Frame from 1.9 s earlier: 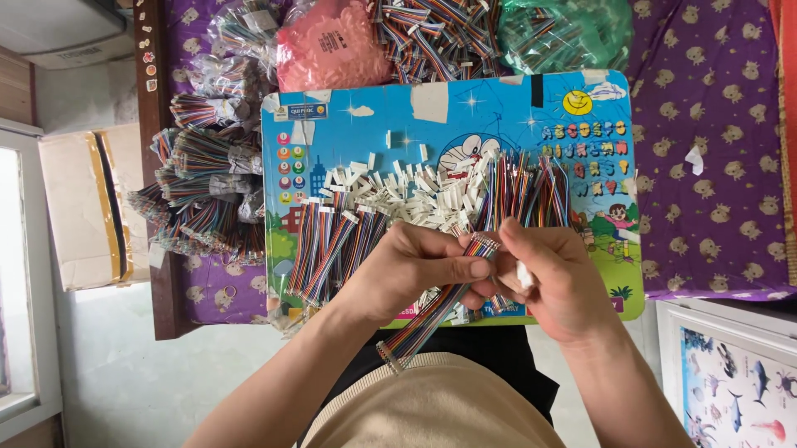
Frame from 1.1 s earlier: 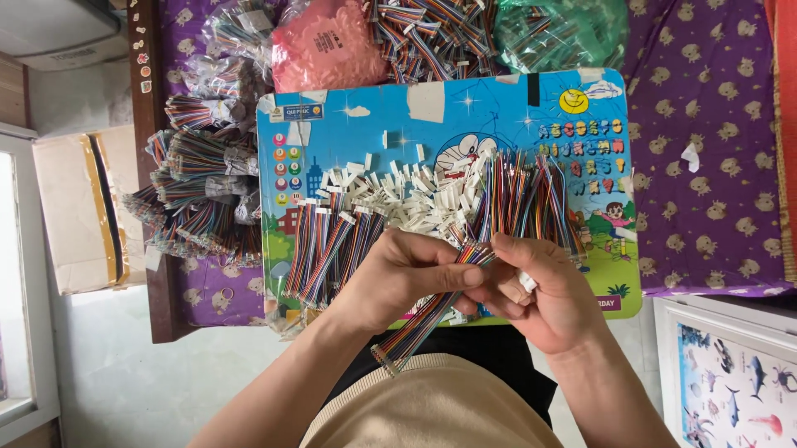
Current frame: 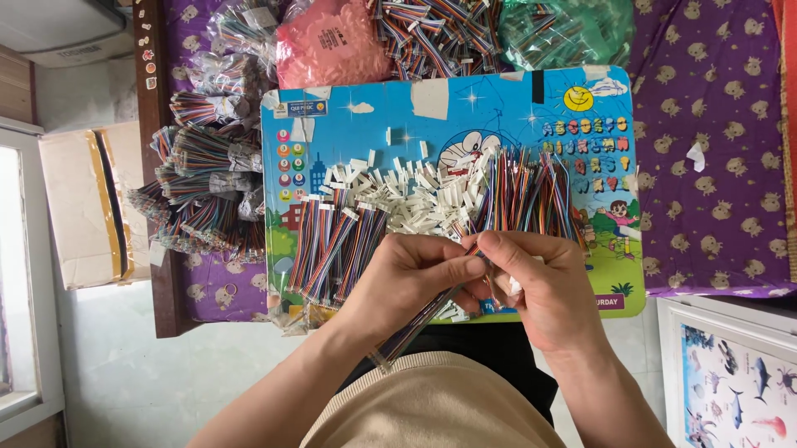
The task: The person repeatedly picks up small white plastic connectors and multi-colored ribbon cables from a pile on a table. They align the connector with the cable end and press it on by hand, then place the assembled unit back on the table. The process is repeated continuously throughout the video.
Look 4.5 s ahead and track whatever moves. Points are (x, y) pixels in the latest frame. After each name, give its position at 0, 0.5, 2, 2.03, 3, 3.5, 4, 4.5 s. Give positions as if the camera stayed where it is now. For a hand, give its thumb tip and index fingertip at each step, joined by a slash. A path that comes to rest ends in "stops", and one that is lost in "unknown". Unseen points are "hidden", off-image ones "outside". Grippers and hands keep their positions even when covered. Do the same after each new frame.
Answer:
multicolored ribbon cable: (425, 314) (426, 292) (395, 310) (395, 309) (390, 305) (390, 310) (394, 311) (395, 317)
handful of white connectors: (514, 285) (511, 275) hidden hidden hidden (516, 320) (511, 319) (516, 325)
left hand: (491, 266)/(488, 287) (474, 257)/(476, 265) (453, 313)/(460, 310) (453, 312)/(460, 309) (446, 300)/(444, 310) (447, 307)/(448, 314) (448, 306)/(448, 315) (451, 308)/(452, 319)
right hand: (488, 240)/(476, 239) (515, 222)/(473, 228) (487, 292)/(467, 278) (486, 293)/(466, 278) (475, 290)/(462, 282) (476, 295)/(468, 286) (477, 283)/(465, 286) (477, 290)/(466, 288)

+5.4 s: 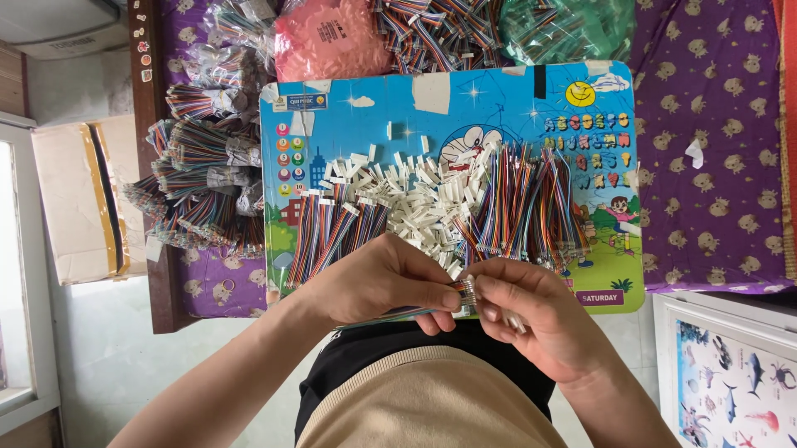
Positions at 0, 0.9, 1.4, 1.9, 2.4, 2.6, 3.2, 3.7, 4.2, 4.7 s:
handful of white connectors: (516, 322) (528, 308) (522, 314) (521, 309) (520, 300) (524, 301) (521, 296) (524, 297) (519, 295) (508, 299)
left hand: (456, 300)/(459, 313) (458, 305)/(458, 317) (454, 312)/(453, 321) (455, 308)/(452, 316) (452, 310)/(449, 317) (455, 307)/(450, 315) (451, 301)/(441, 326) (447, 285)/(428, 307) (452, 290)/(449, 313) (447, 296)/(427, 325)
right hand: (480, 286)/(465, 279) (486, 295)/(470, 287) (484, 307)/(475, 294) (480, 304)/(474, 295) (476, 302)/(467, 293) (473, 308)/(470, 301) (473, 303)/(471, 290) (478, 304)/(475, 300) (475, 299)/(474, 287) (463, 305)/(468, 299)

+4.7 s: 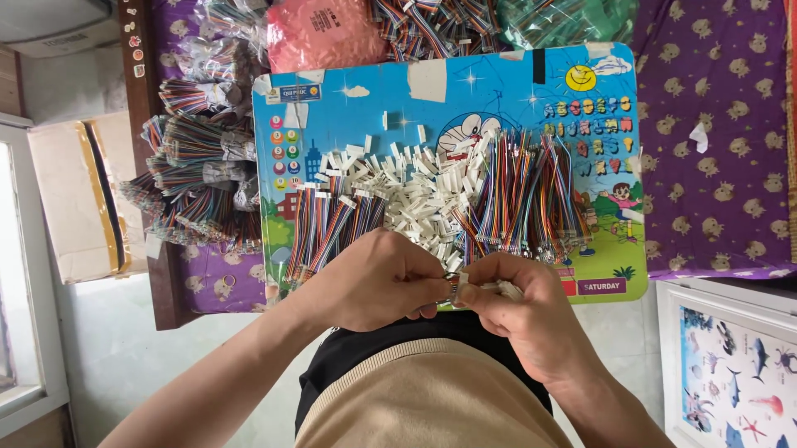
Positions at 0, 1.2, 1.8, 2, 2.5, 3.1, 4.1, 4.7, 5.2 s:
multicolored ribbon cable: (398, 292) (397, 279) (391, 268) (390, 263) (391, 265) (397, 250) (410, 252) (393, 262) (333, 240)
small white plastic connector: (462, 287) (462, 274) (463, 265) (468, 266) (468, 273) (475, 254) (490, 256) (479, 262) (341, 185)
handful of white connectors: (507, 290) (504, 279) (509, 276) (511, 285) (514, 292) (518, 301) (531, 306) (526, 312) hidden
left hand: (444, 287)/(424, 318) (449, 276)/(423, 293) (450, 271)/(426, 286) (439, 269)/(431, 272) (444, 269)/(418, 290) (457, 270)/(453, 246) (437, 257)/(437, 261) (459, 269)/(460, 271) (349, 215)/(341, 206)
right hand: (461, 296)/(466, 291) (461, 286)/(467, 281) (468, 274)/(468, 266) (471, 273)/(472, 267) (470, 282)/(461, 272) (479, 260)/(471, 253) (498, 261)/(491, 256) (484, 265)/(473, 256) (555, 241)/(552, 251)

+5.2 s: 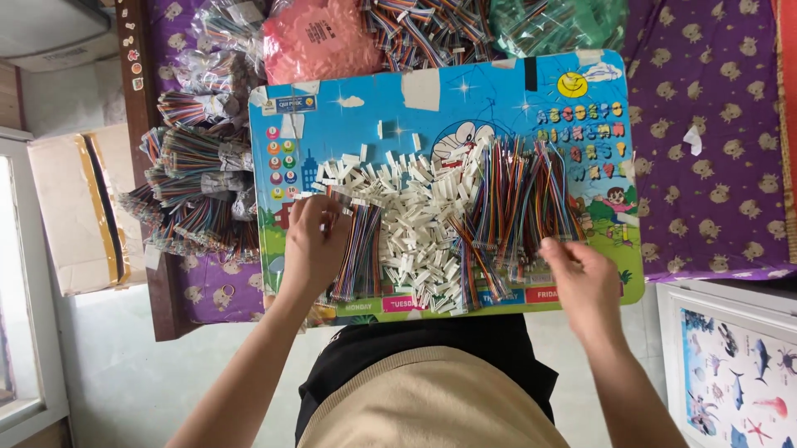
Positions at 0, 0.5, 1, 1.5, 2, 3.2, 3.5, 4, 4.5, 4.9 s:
multicolored ribbon cable: hidden (497, 205) (440, 206) (421, 242) (420, 311) (421, 292) (429, 281) (416, 304) (411, 313) (406, 305)
handful of white connectors: hidden hidden hidden (494, 308) (512, 291) (503, 302) (505, 298) (504, 307) (500, 314) (503, 280)
left hand: (343, 221)/(335, 213) (399, 234)/(400, 225) (462, 262)/(469, 268) (402, 176)/(422, 173) (476, 272)/(474, 287) (471, 258)/(478, 267) (468, 261)/(474, 272) (463, 262)/(474, 273) (460, 273)/(466, 281) (451, 266)/(455, 274)
right hand: (548, 243)/(546, 253) (500, 258)/(508, 266) (464, 276)/(460, 275) (446, 312)/(449, 332) (478, 238)/(473, 254) (478, 239)/(459, 248) (481, 247)/(464, 240) (478, 249)/(454, 238) (487, 239)/(487, 313) (499, 251)/(469, 238)

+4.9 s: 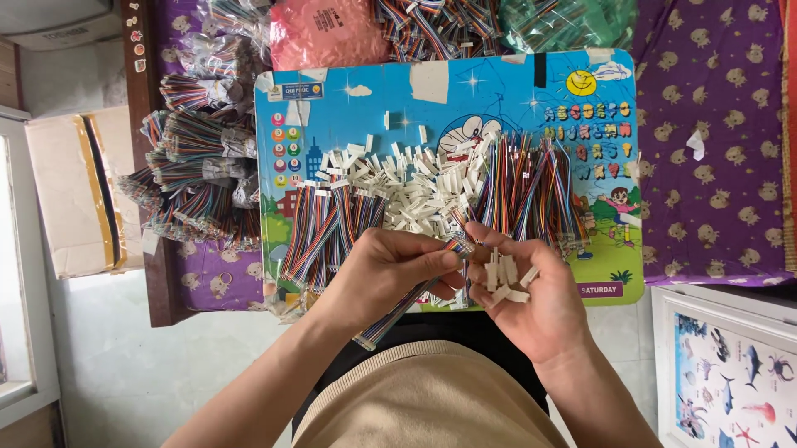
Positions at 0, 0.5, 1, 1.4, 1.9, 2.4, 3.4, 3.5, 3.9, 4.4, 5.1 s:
multicolored ribbon cable: (412, 296) (405, 309) (397, 308) (398, 300) (394, 312) (392, 305) (389, 297) (388, 295) (387, 291) (391, 286) (394, 267)
small white plastic connector: hidden hidden hidden hidden (481, 287) (481, 292) (473, 281) (474, 276) (470, 284) (471, 284) (474, 265)
handful of white connectors: (508, 276) (505, 292) (492, 301) (494, 308) (515, 311) (528, 296) (527, 277) (527, 275) (519, 286) (514, 285) (508, 296)
left hand: (459, 259)/(462, 267) (455, 288)/(457, 295) (454, 292)/(452, 299) (455, 284)/(462, 294) (460, 301)/(457, 314) (459, 300)/(459, 312) (456, 297)/(458, 302) (457, 292)/(458, 300) (449, 290)/(441, 316) (459, 291)/(440, 306) (453, 274)/(448, 264)
right hand: (505, 247)/(476, 233) (475, 264)/(453, 240) (467, 266)/(463, 268) (469, 283)/(456, 265) (491, 287)/(476, 275) (491, 293)/(480, 284) (479, 281)/(471, 274) (478, 277)/(474, 268) (473, 290)/(471, 285) (474, 288)/(472, 281) (478, 268)/(478, 261)

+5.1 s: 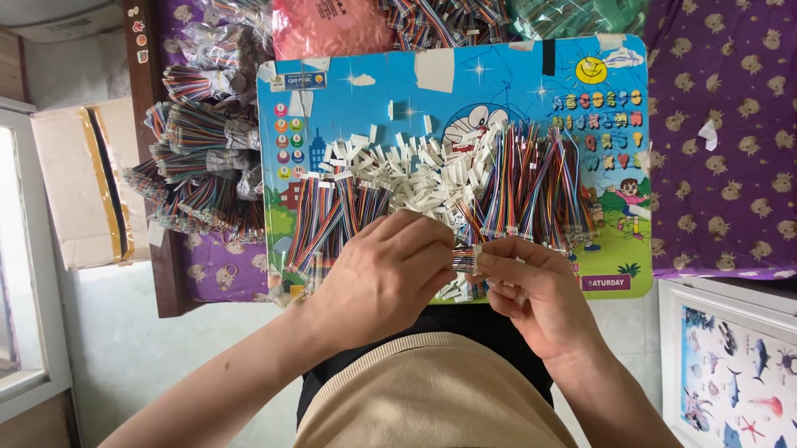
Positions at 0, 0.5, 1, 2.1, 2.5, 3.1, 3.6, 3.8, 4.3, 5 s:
multicolored ribbon cable: (395, 261) (395, 262) (369, 251) (328, 231) stops
multicolored ribbon cable: hidden hidden hidden (498, 193) (473, 201) (452, 190) (429, 284) (425, 302) (420, 299) (406, 306)
small white plastic connector: (477, 259) (479, 260) hidden (370, 203) stops
left hand: (455, 268)/(450, 258) (456, 269)/(452, 265) (433, 255)/(436, 256) (430, 248)/(431, 240) (464, 236)/(464, 253) (470, 246)/(469, 266) (479, 245)/(473, 254) (493, 271)/(488, 284) (477, 259)/(478, 273) (459, 295)/(463, 303)
right hand: (480, 261)/(481, 255) (482, 263)/(485, 256) (479, 256)/(467, 265) (497, 222)/(499, 230) (469, 266)/(465, 279) (453, 274)/(447, 284) (505, 239)/(494, 275) (479, 225)/(476, 245) (488, 223)/(488, 270) (481, 257)/(469, 243)

